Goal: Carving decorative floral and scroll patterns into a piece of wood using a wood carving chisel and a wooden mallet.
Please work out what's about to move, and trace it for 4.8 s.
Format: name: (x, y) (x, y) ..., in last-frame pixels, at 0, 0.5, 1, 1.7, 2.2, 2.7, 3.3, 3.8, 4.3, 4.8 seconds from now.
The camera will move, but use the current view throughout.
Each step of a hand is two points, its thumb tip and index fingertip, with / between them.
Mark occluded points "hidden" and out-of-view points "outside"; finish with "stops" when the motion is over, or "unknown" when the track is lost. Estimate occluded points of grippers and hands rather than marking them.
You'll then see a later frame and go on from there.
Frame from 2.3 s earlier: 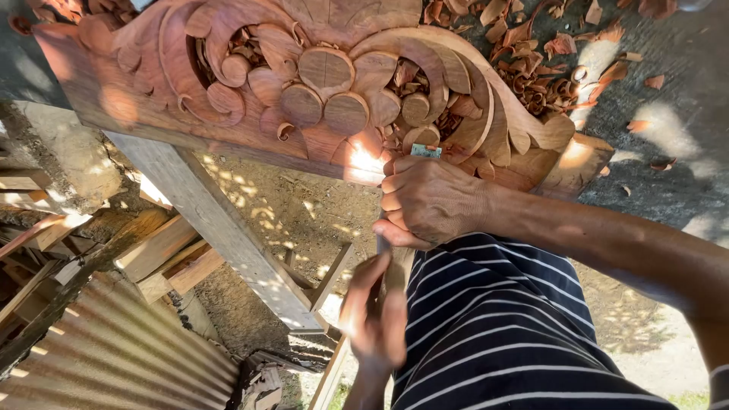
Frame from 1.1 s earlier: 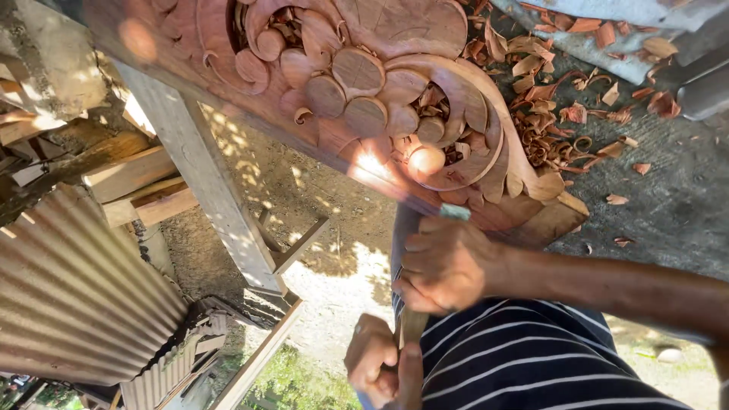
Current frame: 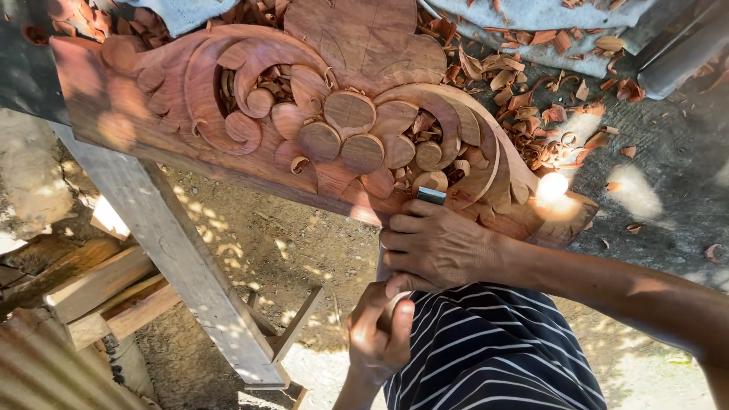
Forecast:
wood carving chisel with wooden handle: (415, 245) (425, 243) (425, 239) (431, 242) (440, 249) (417, 243) (417, 231) (418, 218) (418, 236) (420, 238)
left hand: (406, 300)/(402, 283) (431, 297)/(421, 279) (436, 297)/(431, 287) (442, 298)/(429, 275) (443, 321)/(439, 307) (421, 299)/(415, 284) (421, 289)/(421, 279) (416, 280)/(414, 267) (419, 288)/(419, 276) (415, 291)/(416, 276)
right hand: (390, 298)/(399, 261) (389, 267)/(420, 260) (399, 265)/(427, 259) (397, 266)/(420, 260) (415, 278)/(446, 275) (379, 275)/(411, 265) (380, 255)/(415, 255) (390, 248)/(419, 250) (384, 252)/(415, 253) (383, 262)/(412, 257)

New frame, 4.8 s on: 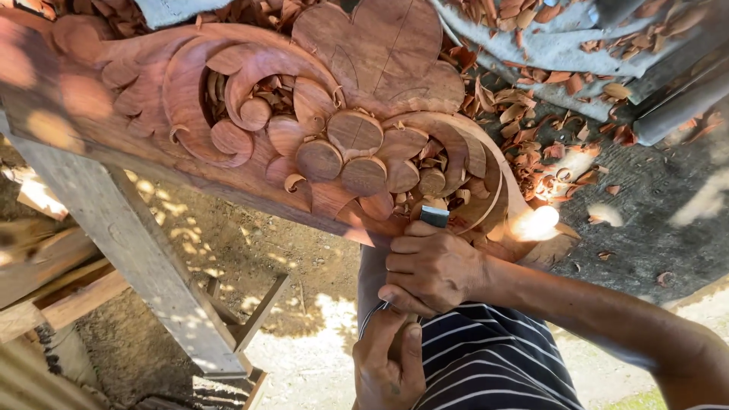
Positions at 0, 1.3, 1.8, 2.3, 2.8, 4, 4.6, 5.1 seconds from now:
wood carving chisel with wooden handle: (418, 268) (404, 269) (404, 259) (412, 280) (418, 275) (415, 274) (417, 269) (417, 268)
left hand: (411, 322)/(411, 304) (402, 323)/(406, 310) (399, 320)/(382, 307) (398, 329)/(402, 314) (428, 319)/(432, 315) (419, 321)/(420, 311) (419, 321)/(418, 315) (408, 323)/(411, 310)
right hand: (382, 294)/(410, 287) (373, 310)/(396, 290) (373, 284)/(391, 279) (377, 311)/(391, 291) (379, 318)/(398, 297) (380, 305)/(403, 296) (383, 294)/(406, 289) (381, 297)/(400, 285)

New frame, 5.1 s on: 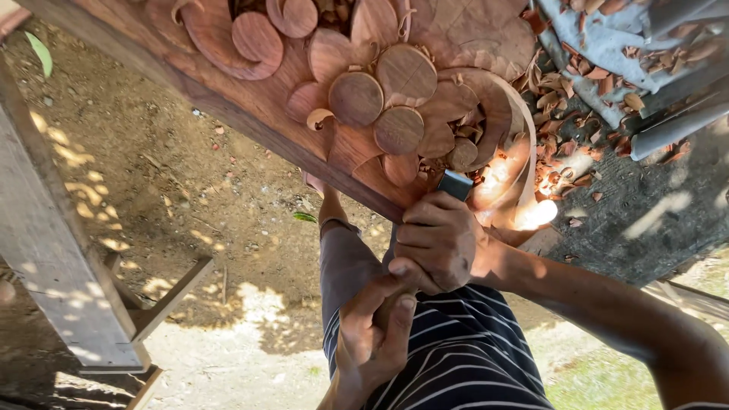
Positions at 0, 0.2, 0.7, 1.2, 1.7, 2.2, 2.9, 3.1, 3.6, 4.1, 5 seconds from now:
wood carving chisel with wooden handle: (427, 239) (419, 280) (401, 234) (404, 231) (411, 237) (408, 228) (407, 222) (430, 209) (417, 213) (426, 209) (438, 207)
left hand: (408, 297)/(411, 284) (387, 320)/(399, 305) (378, 281)/(379, 275) (374, 277)/(373, 272) (386, 287)/(386, 270) (388, 282)/(382, 273) (392, 268)/(386, 257) (409, 247)/(401, 239) (391, 250)/(381, 250) (399, 246)/(378, 242) (410, 246)/(399, 242)
right hand: (388, 264)/(405, 255) (379, 312)/(391, 289) (360, 247)/(379, 240) (381, 240)/(381, 232) (385, 244)/(398, 251) (385, 239)/(396, 249) (377, 240)/(394, 231) (399, 210)/(404, 217) (393, 223)/(404, 227) (406, 218)/(410, 218) (415, 214)/(411, 215)

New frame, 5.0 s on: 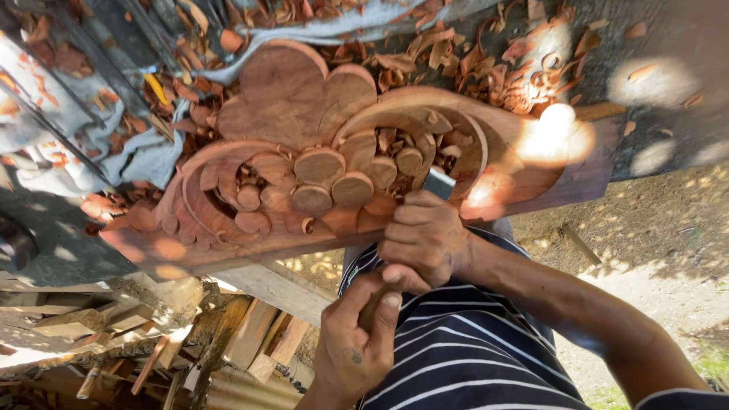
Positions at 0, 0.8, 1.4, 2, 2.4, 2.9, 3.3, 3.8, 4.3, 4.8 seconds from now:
wood carving chisel with wooden handle: (410, 237) (430, 254) (445, 241) (439, 241) (443, 246) (443, 244) (439, 239) (432, 243) (481, 344) (419, 226)
left hand: (393, 292)/(398, 283) (443, 312)/(452, 294) (472, 295)/(474, 285) (468, 295)/(470, 289) (471, 298)/(471, 287) (464, 293)/(465, 281) (460, 292)/(464, 281) (450, 297)/(453, 287) outside/(447, 336) (431, 288)/(412, 183)
right hand: (379, 272)/(397, 255) (413, 311)/(434, 273) (426, 288)/(456, 265) (420, 288)/(446, 270) (425, 292)/(456, 264) (434, 293)/(457, 262) (428, 291)/(449, 262) (413, 289)/(439, 263) (505, 339)/(483, 298) (486, 216)/(495, 159)

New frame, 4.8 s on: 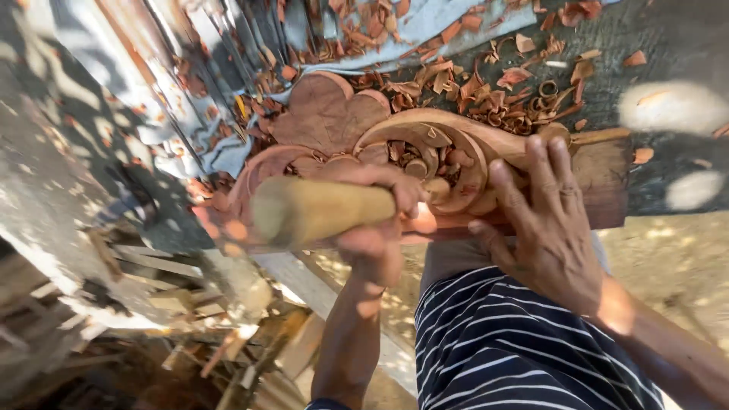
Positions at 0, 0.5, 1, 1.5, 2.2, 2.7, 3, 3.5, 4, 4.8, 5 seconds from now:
wood carving chisel with wooden handle: (359, 205) (400, 187) (418, 204) (361, 189) (301, 277) (307, 301) (368, 338) (396, 244) (395, 235) (403, 235) (405, 235)
left hand: (350, 245)/(367, 178) (406, 232)/(411, 160) (410, 229)/(413, 164) (333, 291)/(371, 239) (289, 299)/(323, 265) (313, 322)/(330, 278) (332, 391)/(326, 332) (370, 292)/(370, 267) (378, 270)/(374, 260) (389, 283)/(383, 276) (394, 282)/(387, 271)
right hand: (472, 231)/(477, 179) (506, 179)/(512, 159) (512, 177)/(514, 157) (526, 179)/(528, 158) (411, 234)/(440, 183) (405, 302)/(403, 273) (381, 342)/(380, 312) (365, 264)/(388, 252) (355, 243)/(380, 242) (366, 242)/(396, 250) (367, 243)/(395, 251)

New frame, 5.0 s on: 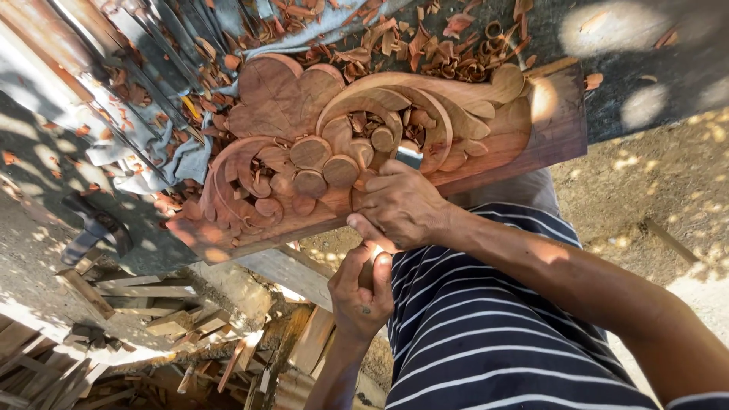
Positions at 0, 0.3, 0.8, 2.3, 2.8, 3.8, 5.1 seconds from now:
wood carving chisel with wooden handle: (388, 208) (390, 208) (395, 208) (412, 221) (414, 226) (413, 208) (418, 223)
left hand: (386, 256)/(377, 247) (389, 256)/(382, 247) (399, 260)/(393, 253) (425, 265)/(415, 250) (428, 270)/(419, 257) (435, 257)/(427, 250) (434, 268)/(433, 263)
right hand: (352, 224)/(381, 226) (357, 224)/(396, 227) (366, 229)/(391, 228) (384, 240)/(418, 236) (395, 255)/(414, 236) (387, 246)/(406, 234) (402, 261)/(418, 246)

